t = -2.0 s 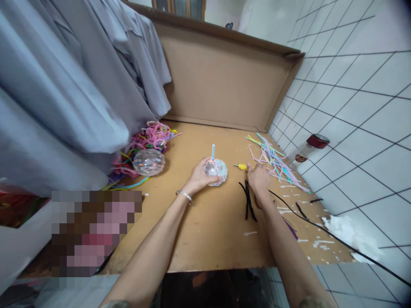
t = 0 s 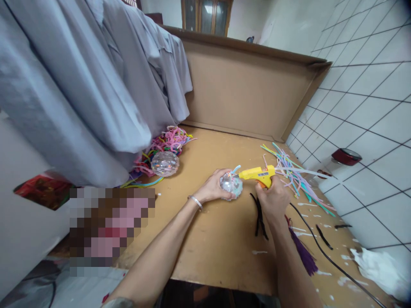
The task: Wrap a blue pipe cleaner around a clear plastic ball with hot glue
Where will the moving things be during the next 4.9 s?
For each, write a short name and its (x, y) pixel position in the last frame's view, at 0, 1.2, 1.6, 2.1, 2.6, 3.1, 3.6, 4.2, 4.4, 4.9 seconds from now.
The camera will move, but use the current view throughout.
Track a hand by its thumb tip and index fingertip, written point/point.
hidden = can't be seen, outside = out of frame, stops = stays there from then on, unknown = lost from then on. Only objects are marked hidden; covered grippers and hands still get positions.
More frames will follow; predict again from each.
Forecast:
yellow hot glue gun: (259, 175) (259, 174) (261, 174) (259, 184) (263, 195) stops
blue pipe cleaner: (236, 170) (237, 171) (236, 171) (235, 168) (235, 172) (240, 178) (238, 179) stops
right hand: (260, 182)/(265, 180) (262, 182)/(265, 182) (261, 182)/(266, 181) (257, 187)/(265, 189) (240, 175)/(235, 170) (243, 181)/(239, 181) (241, 183)/(236, 183) stops

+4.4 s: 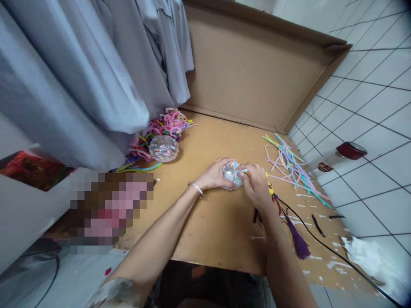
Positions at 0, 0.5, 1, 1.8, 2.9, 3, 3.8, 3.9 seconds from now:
left hand: (235, 188)/(235, 161) (235, 187)/(235, 161) (235, 189)/(235, 161) (236, 187)/(236, 164) (235, 197)/(237, 167) (233, 196)/(237, 167) (235, 191)/(238, 167) (235, 191)/(238, 167)

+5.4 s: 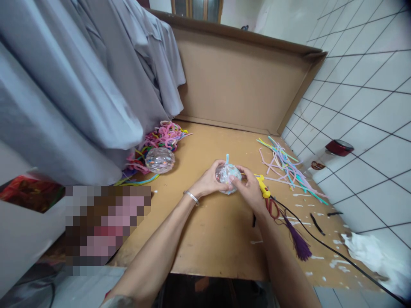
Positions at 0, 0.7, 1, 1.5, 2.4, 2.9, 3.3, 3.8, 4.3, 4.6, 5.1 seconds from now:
yellow hot glue gun: (263, 186) (254, 178) (256, 177) (254, 166) stops
right hand: (232, 177)/(234, 168) (251, 180)/(262, 181) (253, 179)/(261, 181) (254, 173)/(262, 169) (256, 174)/(261, 171) stops

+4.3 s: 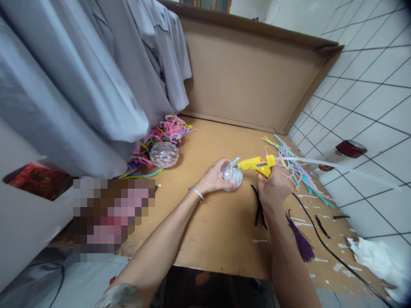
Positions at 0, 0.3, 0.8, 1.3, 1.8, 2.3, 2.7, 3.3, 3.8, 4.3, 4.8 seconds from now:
yellow hot glue gun: (259, 164) (259, 164) (259, 165) (258, 165) (260, 165) (262, 164) (264, 170) (267, 182) stops
right hand: (262, 173)/(266, 171) (263, 172)/(266, 171) (263, 173)/(267, 171) (263, 173)/(267, 170) (264, 173)/(267, 170) (261, 171)/(267, 169) (259, 172)/(267, 175) (250, 167)/(250, 157) (239, 170)/(234, 170) (243, 169)/(241, 160) (243, 172)/(239, 172)

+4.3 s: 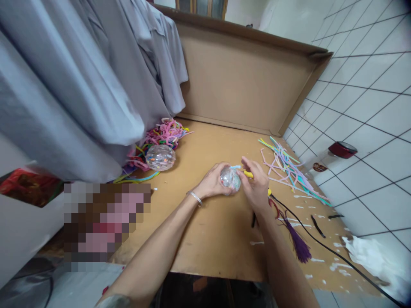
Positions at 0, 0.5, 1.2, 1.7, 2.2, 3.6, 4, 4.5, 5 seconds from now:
right hand: (240, 171)/(237, 162) (240, 174)/(235, 174) (237, 177)/(233, 180) (234, 178)/(231, 181) stops

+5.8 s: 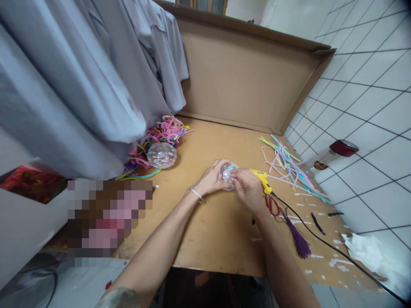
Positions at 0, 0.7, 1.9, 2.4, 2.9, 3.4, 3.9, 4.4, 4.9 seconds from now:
yellow hot glue gun: (263, 180) (263, 180) (263, 180) (263, 180) (263, 180) (263, 180) (256, 175) (266, 164) (256, 164)
blue pipe cleaner: (231, 169) (233, 169) (234, 174) (233, 173) (234, 177) (235, 169) (231, 177) stops
left hand: (233, 186)/(231, 164) (233, 198)/(233, 164) (231, 192)/(232, 165) (231, 192)/(232, 165) (230, 190)/(230, 164) stops
right hand: (233, 178)/(229, 180) (234, 177)/(230, 178) (238, 175)/(233, 175) (237, 175)/(233, 175) (242, 172)/(238, 167) (245, 175)/(234, 172) (252, 176)/(264, 178) (263, 170)/(273, 168) (257, 171)/(264, 168)

